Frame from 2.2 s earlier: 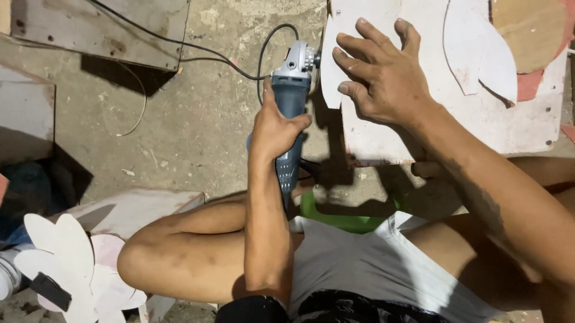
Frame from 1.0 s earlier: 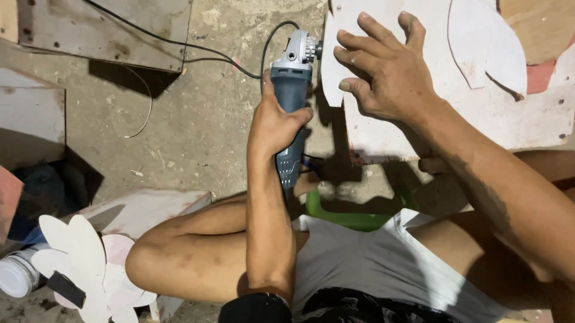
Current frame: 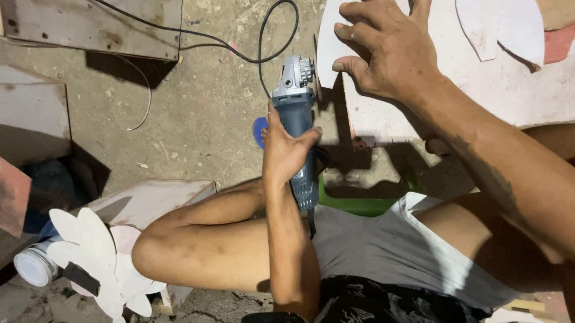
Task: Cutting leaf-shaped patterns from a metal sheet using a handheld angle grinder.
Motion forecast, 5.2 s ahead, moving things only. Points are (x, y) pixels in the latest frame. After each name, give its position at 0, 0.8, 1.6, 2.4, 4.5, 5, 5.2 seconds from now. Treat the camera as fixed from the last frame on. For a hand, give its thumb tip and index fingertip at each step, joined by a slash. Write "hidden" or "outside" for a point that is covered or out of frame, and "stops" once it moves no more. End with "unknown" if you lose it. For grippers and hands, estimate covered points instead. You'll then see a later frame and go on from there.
blue angle grinder: (295, 118) (295, 138) (272, 113) (300, 119) hidden hidden hidden
white leaf-shaped cutout: (332, 40) (332, 40) (328, 49) (331, 61) (343, 37) (347, 47) (342, 44)
left hand: (318, 129)/(267, 101) (317, 147)/(267, 117) (287, 128)/(245, 100) (312, 137)/(272, 108) unknown
right hand: (328, 60)/(345, 33) (329, 61)/(350, 32) (320, 78)/(339, 36) (338, 81)/(336, 66) (352, 51)/(328, 53) (322, 88)/(351, 42) (328, 68)/(337, 33)

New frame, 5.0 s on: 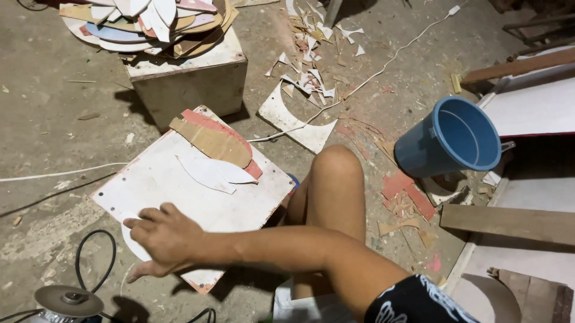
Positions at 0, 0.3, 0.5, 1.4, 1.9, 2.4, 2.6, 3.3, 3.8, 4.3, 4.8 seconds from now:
blue angle grinder: hidden hidden outside (130, 318) (133, 315) (127, 305) (118, 306) (121, 308) (131, 314) (120, 309) (120, 315)
white leaf-shaped cutout: (137, 240) (137, 239) (144, 245) (139, 262) (139, 264) (139, 266) (138, 266) (139, 266) (136, 265) stops
right hand: (130, 278)/(142, 235) (136, 260)/(129, 235) (138, 271)/(136, 245) (145, 266)/(129, 254) (147, 267)/(129, 259) (147, 268)/(133, 260) (147, 269)/(134, 259) (146, 268)/(134, 261) (144, 269)/(132, 261) (144, 272)/(134, 258) (143, 270)/(132, 256)

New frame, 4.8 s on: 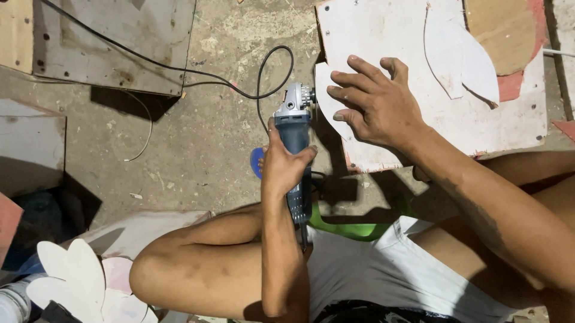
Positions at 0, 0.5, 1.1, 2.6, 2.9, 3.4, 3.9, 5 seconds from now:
blue angle grinder: (294, 135) (297, 143) (299, 148) (297, 179) (282, 177) (268, 175) (275, 169) (282, 142)
white leaf-shaped cutout: (329, 101) (328, 100) (329, 98) (329, 94) (333, 94) (346, 87) (344, 82) (347, 92)
left hand: (312, 149)/(266, 118) (320, 155)/(270, 128) (322, 158)/(270, 132) (319, 190)/(265, 152) (303, 185)/(263, 156) (291, 181)/(249, 161) (299, 181)/(252, 155) (291, 158)/(254, 112)
right hand: (333, 113)/(330, 91) (327, 117)/(333, 90) (323, 117)/(341, 88) (323, 111)/(348, 84) (339, 101)/(335, 58) (349, 88)/(360, 68) (358, 97)/(364, 75) (357, 89)/(353, 101)

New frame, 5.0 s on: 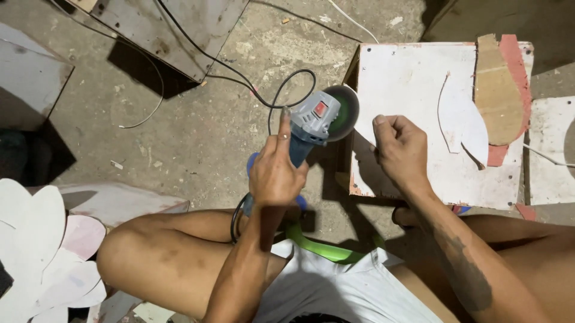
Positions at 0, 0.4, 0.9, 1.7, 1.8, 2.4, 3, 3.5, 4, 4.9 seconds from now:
blue angle grinder: (301, 146) (273, 130) (295, 139) (254, 142) (256, 143) (270, 146) (285, 140) (296, 138) (279, 143) (267, 137)
white leaf-shaped cutout: (367, 121) (353, 131) (357, 132) (388, 121) (388, 121) (381, 104) (392, 109) (386, 112) (389, 110) (366, 123)
left hand: (303, 163)/(285, 112) (280, 148)/(254, 98) (296, 161)/(292, 108) (263, 158)/(235, 110) (264, 159)/(236, 111) (277, 164)/(252, 116) (291, 163)/(272, 111) (298, 159)/(285, 108) (287, 157)/(261, 109) (281, 152)/(245, 104)
right hand: (379, 120)/(372, 130) (371, 136)/(367, 146) (368, 137)/(373, 132) (403, 143)/(411, 163) (412, 133)/(422, 141) (401, 98)/(405, 99) (424, 106)/(423, 107) (421, 118)/(430, 120) (395, 129)/(410, 107) (387, 134)/(387, 131)

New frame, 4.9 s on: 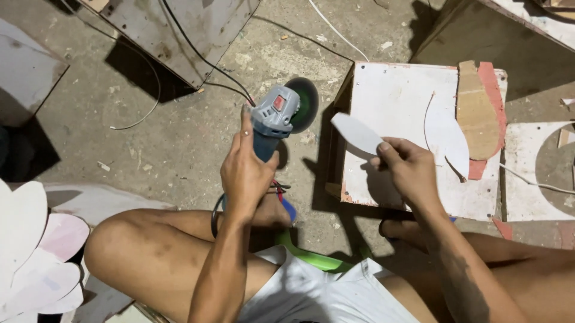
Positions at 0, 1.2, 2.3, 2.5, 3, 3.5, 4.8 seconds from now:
blue angle grinder: (265, 142) (273, 159) (304, 146) (306, 145) (305, 154) (301, 164) (301, 164)
white leaf-shaped cutout: (359, 135) (349, 125) (347, 125) (347, 126) (345, 124) (345, 122) (349, 121)
left hand: (277, 157)/(246, 108) (294, 169)/(255, 133) (318, 161)/(289, 123) (318, 159)/(292, 125) (317, 169)/(291, 137) (316, 180)/(285, 141) (316, 177)/(283, 139)
right hand: (379, 145)/(379, 143) (342, 146)/(344, 116) (346, 143)/(346, 115) (346, 143)/(345, 116) (343, 143)/(345, 118) (346, 139)/(348, 116) (345, 136)/(353, 114)

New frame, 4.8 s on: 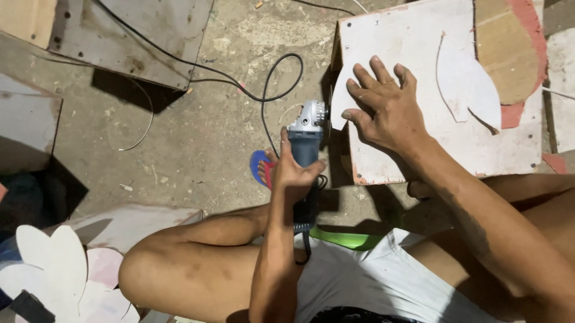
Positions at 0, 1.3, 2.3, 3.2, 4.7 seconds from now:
blue angle grinder: (305, 150) (267, 144) (292, 154) (263, 151) (275, 136)
white leaf-shaped cutout: (344, 94) (359, 102) (355, 112) (366, 114) outside
left hand: (323, 161)/(280, 127) (289, 156)/(239, 123) (302, 167)/(272, 124) (281, 166)/(234, 127) (303, 137)/(246, 110)
right hand: (343, 113)/(347, 84) (371, 115)/(375, 110) (358, 93)/(356, 103) (381, 118)/(394, 103) outside

